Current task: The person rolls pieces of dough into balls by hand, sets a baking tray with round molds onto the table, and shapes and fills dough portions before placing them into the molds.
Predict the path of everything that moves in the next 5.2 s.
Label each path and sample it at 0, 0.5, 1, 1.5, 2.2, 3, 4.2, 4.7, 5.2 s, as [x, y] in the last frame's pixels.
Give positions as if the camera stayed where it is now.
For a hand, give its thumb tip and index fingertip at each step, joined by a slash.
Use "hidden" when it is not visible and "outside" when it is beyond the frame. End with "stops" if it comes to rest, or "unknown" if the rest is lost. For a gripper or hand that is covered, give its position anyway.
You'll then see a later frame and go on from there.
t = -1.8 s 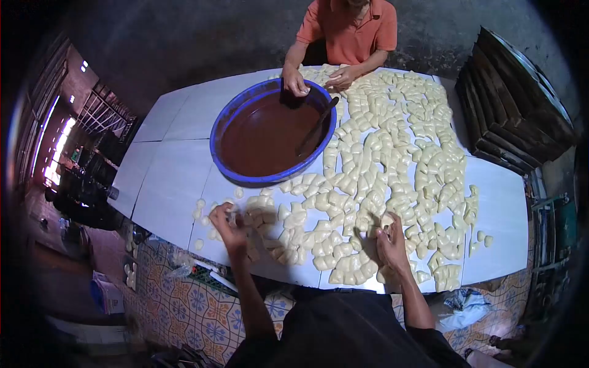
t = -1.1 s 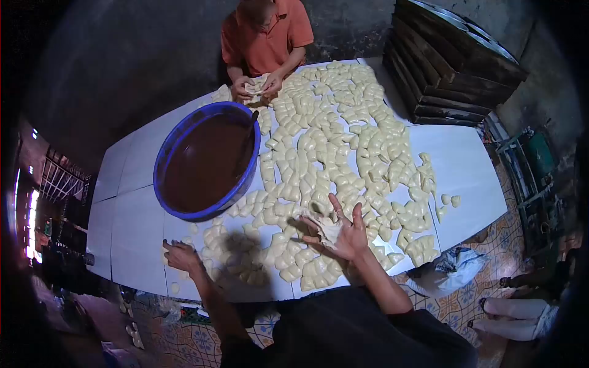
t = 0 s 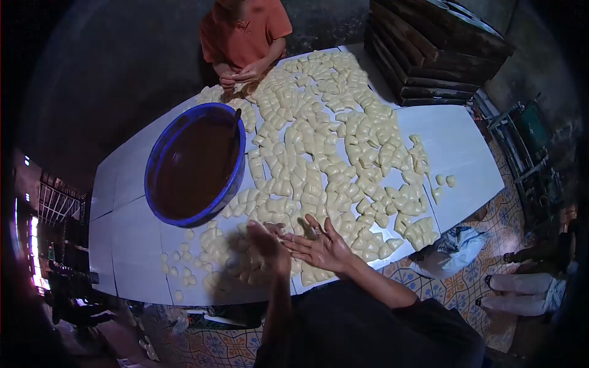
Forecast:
pale dough piece: [282, 239] [290, 236] [286, 238] [287, 244] [298, 244] [291, 246] [303, 239] [297, 236] [269, 258]
left hand: [257, 226]/[270, 229] [281, 220]/[284, 221] [267, 224]/[290, 224] [265, 222]/[287, 205] [298, 234]/[308, 238] [278, 218]/[277, 200] [256, 225]/[267, 213] [267, 229]/[278, 220] [253, 239]/[270, 222]
right hand: [328, 217]/[302, 218] [317, 236]/[307, 220] [294, 265]/[293, 235] [288, 274]/[283, 237] [316, 219]/[327, 186] [285, 269]/[288, 226] [305, 243]/[306, 216] [313, 242]/[327, 203] [314, 220]/[311, 201]

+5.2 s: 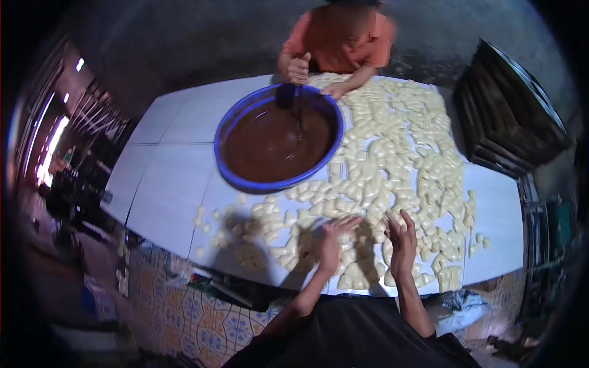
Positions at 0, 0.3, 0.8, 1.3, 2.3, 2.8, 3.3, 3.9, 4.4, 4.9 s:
pale dough piece: [335, 251] [313, 257] [240, 279] [216, 236] hidden hidden hidden hidden hidden hidden
round pale dough ball: hidden hidden hidden hidden [233, 229] [369, 246] [483, 256] [487, 247] stops
round pale dough ball: hidden hidden hidden hidden hidden hidden [487, 244] [487, 247] [478, 252] [481, 251]
left hand: [332, 228]/[348, 218] [301, 226]/[308, 214] [222, 257]/[233, 248] [224, 240]/[212, 239] [216, 236]/[216, 236] [347, 235]/[347, 229] [479, 246]/[474, 244] [478, 257]/[479, 244] [469, 249]/[471, 241] [449, 210]/[447, 206]
right hand: [395, 230]/[392, 213] [321, 263]/[316, 240] [247, 265]/[238, 245] [247, 228]/[242, 221] [234, 234]/[236, 225] [384, 236]/[377, 233] [489, 266]/[491, 258] [490, 252]/[496, 245] [481, 261]/[489, 245] [472, 260]/[473, 250]

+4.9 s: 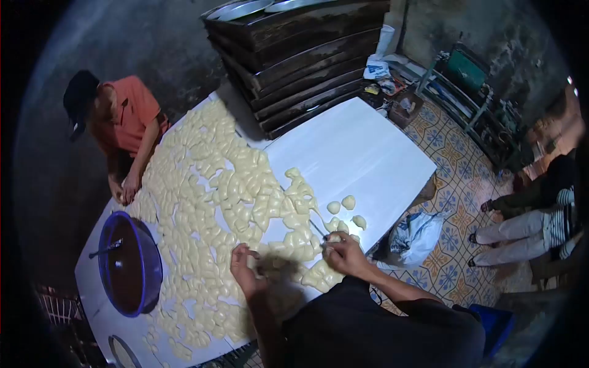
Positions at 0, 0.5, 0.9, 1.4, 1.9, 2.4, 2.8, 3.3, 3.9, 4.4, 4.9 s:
dark baking tray with six round molds: [281, 11] [281, 11] [281, 11] [286, 6] [293, 9] [314, 7] [371, 53] [420, 157] [393, 163] [394, 158] [390, 167]
left hand: [242, 247]/[243, 241] [244, 251]/[263, 230] [249, 253]/[240, 240] [274, 230]/[262, 215] [273, 235]/[273, 227] [236, 45]/[282, 29] [249, 45]/[289, 39] [365, 179]/[359, 173] [349, 205]/[348, 192] [247, 255]/[249, 240] [256, 289]/[257, 283]
right hand: [332, 253]/[326, 243] [298, 264]/[289, 249] [322, 275]/[316, 261] [312, 4]/[318, 14] [340, 8]/[345, 11] [390, 10]/[393, 13] [490, 126]/[491, 118] [477, 215]/[480, 205] [431, 213]/[437, 204] [383, 201]/[384, 207] [383, 186]/[379, 170]

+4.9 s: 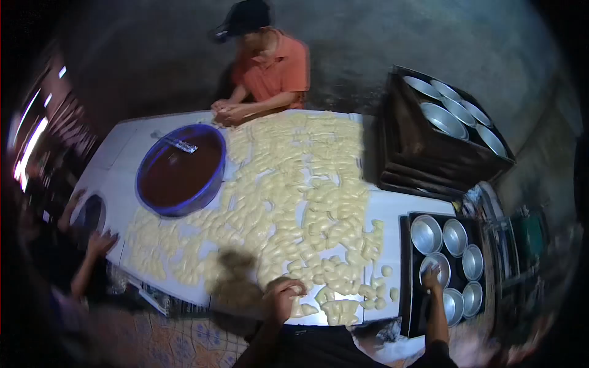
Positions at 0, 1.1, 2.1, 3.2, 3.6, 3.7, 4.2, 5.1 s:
oval pale dough portion: hidden hidden hidden [385, 271] [308, 272] [249, 269] [227, 268] [198, 214]
left hand: [297, 292]/[302, 288] [318, 289]/[323, 277] [193, 252]/[191, 236] [181, 241]/[188, 255] [229, 263]/[240, 257] [236, 266]/[247, 261] [207, 260]/[222, 257] [184, 193]/[205, 204]
right hand: [421, 282]/[427, 268] [416, 237]/[416, 232] [194, 264]/[199, 246] [377, 269]/[380, 271] [303, 270]/[307, 260] [256, 272]/[257, 259] [211, 273]/[211, 252] [237, 245]/[234, 237]

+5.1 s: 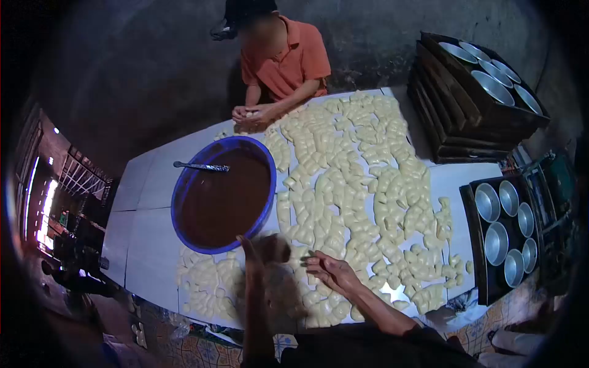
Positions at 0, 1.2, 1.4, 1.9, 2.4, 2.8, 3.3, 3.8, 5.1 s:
oval pale dough portion: [270, 248] [375, 292] [408, 290] [462, 237] stops
oval pale dough portion: hidden hidden hidden [424, 248] [393, 283] [351, 294] [330, 282] [252, 217] [366, 303]
left hand: [247, 231]/[273, 234] [380, 305]/[379, 291] [400, 308]/[400, 285] [392, 288]/[396, 284] [388, 290]/[387, 281] [345, 296]/[344, 288] [283, 293]/[313, 276] [247, 197]/[252, 214] [367, 303]/[365, 297]
right hand: [321, 267]/[314, 259] [383, 302]/[380, 288] [413, 292]/[412, 276] [433, 251]/[432, 246] [395, 289]/[396, 277] [351, 298]/[348, 289] [325, 298]/[320, 272] [328, 284]/[327, 256] [374, 311]/[372, 305]

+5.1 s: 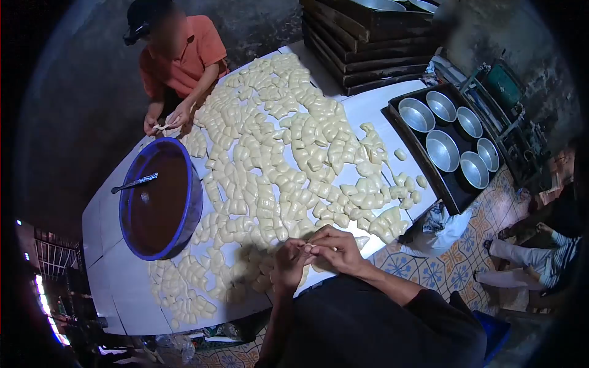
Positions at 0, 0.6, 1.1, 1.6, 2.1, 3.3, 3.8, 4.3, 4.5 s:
oval pale dough portion: [308, 247] [311, 244] [367, 209] [403, 152] [400, 159] stops
small pale dough portion: hidden hidden hidden hidden [405, 186] [310, 250] [321, 264] [323, 228] [376, 226]
left hand: [308, 247]/[306, 242] [308, 248]/[300, 235] [328, 240]/[311, 206] [351, 221]/[351, 212] [359, 226]/[363, 222] [301, 238]/[312, 227] [325, 252]/[331, 262] [318, 211]/[331, 225] [379, 211]/[380, 221]
right hand: [314, 251]/[310, 245] [315, 245]/[312, 237] [370, 213]/[366, 200] [407, 156]/[406, 146] [405, 177]/[403, 164] [315, 251]/[305, 239] [331, 261]/[325, 255] [417, 213]/[414, 212] [422, 206]/[428, 194]

